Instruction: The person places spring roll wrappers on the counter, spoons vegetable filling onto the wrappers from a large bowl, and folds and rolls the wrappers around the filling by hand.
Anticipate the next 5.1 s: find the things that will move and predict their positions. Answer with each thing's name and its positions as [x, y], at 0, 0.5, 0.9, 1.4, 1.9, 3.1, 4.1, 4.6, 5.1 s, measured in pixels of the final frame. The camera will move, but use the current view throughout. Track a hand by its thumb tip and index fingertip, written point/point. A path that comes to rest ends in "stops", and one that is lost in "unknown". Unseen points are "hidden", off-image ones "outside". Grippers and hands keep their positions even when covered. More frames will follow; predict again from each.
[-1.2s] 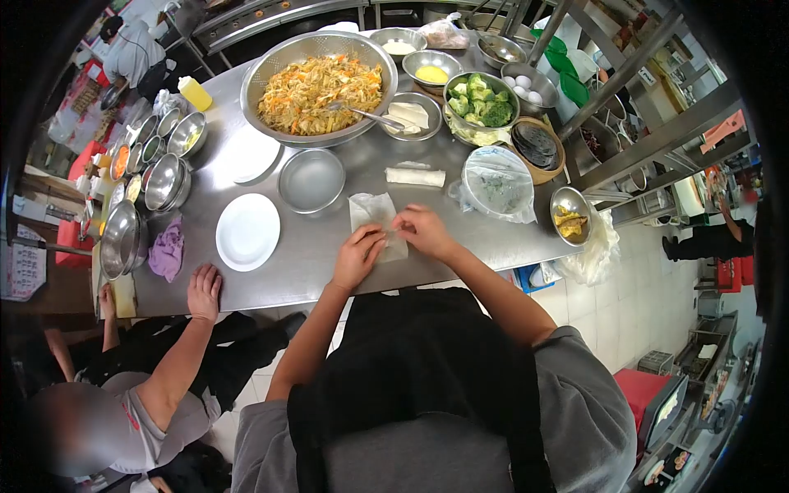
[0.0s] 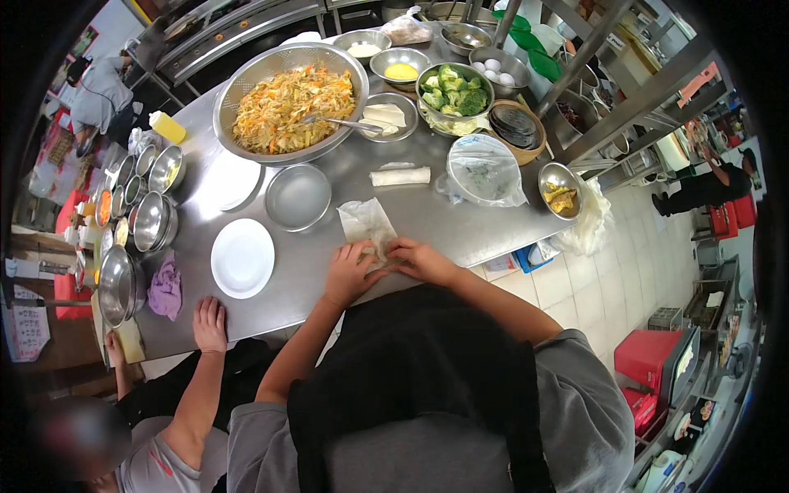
left hand: [383, 271]/[374, 262] [376, 259]/[372, 255] [380, 265]/[372, 253] [370, 267]/[370, 241] [366, 249]/[364, 240] [366, 247]/[371, 233] [373, 252]/[371, 232] [373, 251]/[369, 232] [362, 251]/[353, 233]
right hand: [394, 271]/[389, 259] [393, 266]/[388, 251] [389, 252]/[386, 246] [388, 249]/[384, 240] [386, 241]/[382, 237] [379, 231]/[377, 226] [373, 216]/[370, 212] [388, 251]/[379, 230] [385, 243]/[377, 229]

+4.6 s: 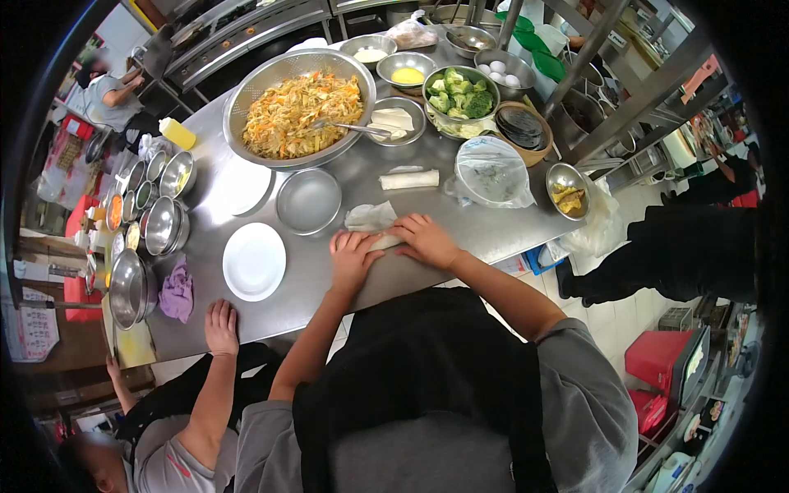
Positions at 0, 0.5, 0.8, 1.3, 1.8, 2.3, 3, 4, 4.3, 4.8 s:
left hand: [383, 253]/[379, 235] [373, 254]/[364, 236] [374, 254]/[364, 235] [351, 244]/[351, 240] [351, 231]/[356, 220] [357, 228]/[362, 222] [363, 231]/[359, 229] [386, 252]/[378, 231] [384, 252]/[376, 231] [376, 244]/[369, 232]
right hand: [398, 253]/[389, 233] [395, 246]/[387, 231] [394, 244]/[387, 230] [395, 245]/[387, 231] [396, 245]/[386, 231] [396, 245]/[386, 231] [396, 245]/[387, 231] [397, 246]/[388, 231] [396, 245]/[389, 231] [394, 237]/[394, 224]

